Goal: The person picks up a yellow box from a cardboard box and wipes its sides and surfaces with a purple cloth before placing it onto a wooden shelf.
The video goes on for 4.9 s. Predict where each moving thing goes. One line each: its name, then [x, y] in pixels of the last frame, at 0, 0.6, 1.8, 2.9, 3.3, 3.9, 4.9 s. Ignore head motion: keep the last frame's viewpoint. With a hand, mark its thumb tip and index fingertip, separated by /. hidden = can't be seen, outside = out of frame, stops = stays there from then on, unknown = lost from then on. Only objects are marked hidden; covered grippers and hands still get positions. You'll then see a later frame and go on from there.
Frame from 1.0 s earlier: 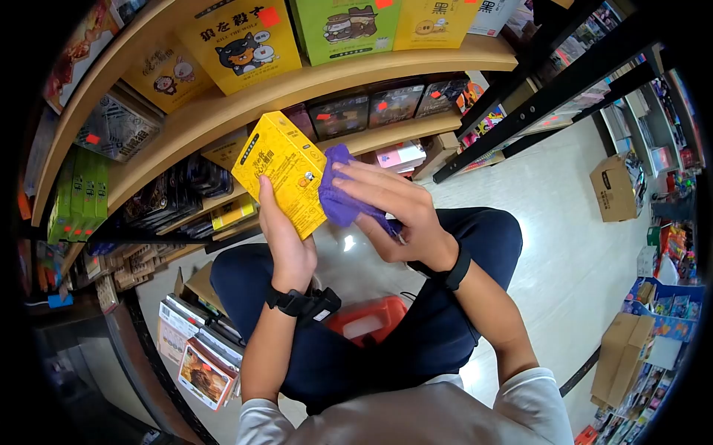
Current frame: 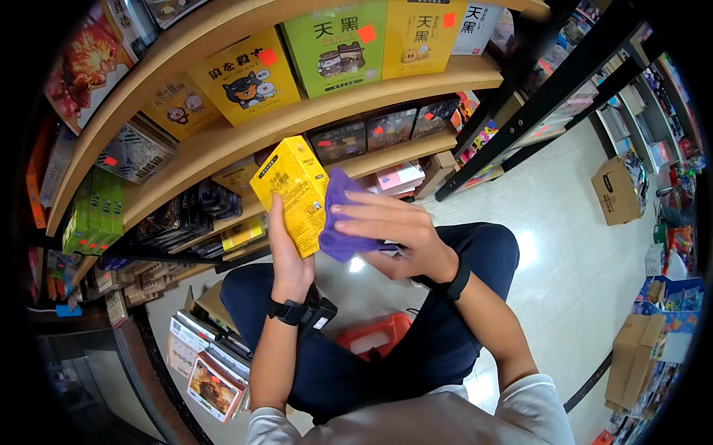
yellow game box: [293, 195] [342, 219] [295, 201] [271, 193] [207, 217] [155, 154] [164, 139]
purple cloth: [345, 218] [371, 192] [355, 210] [327, 223] [268, 235] [204, 147] [206, 130]
left hand: [277, 197]/[300, 184] [321, 205]/[339, 198] [263, 207]/[280, 186] [306, 214]/[251, 182] [211, 222]/[181, 205] [149, 171]/[138, 165] [153, 151]/[148, 149]
right hand: [369, 247]/[343, 225] [386, 215]/[371, 189] [349, 224]/[350, 190] [310, 248]/[312, 210] [263, 249]/[256, 223] [196, 153]/[199, 132] [199, 134]/[210, 114]

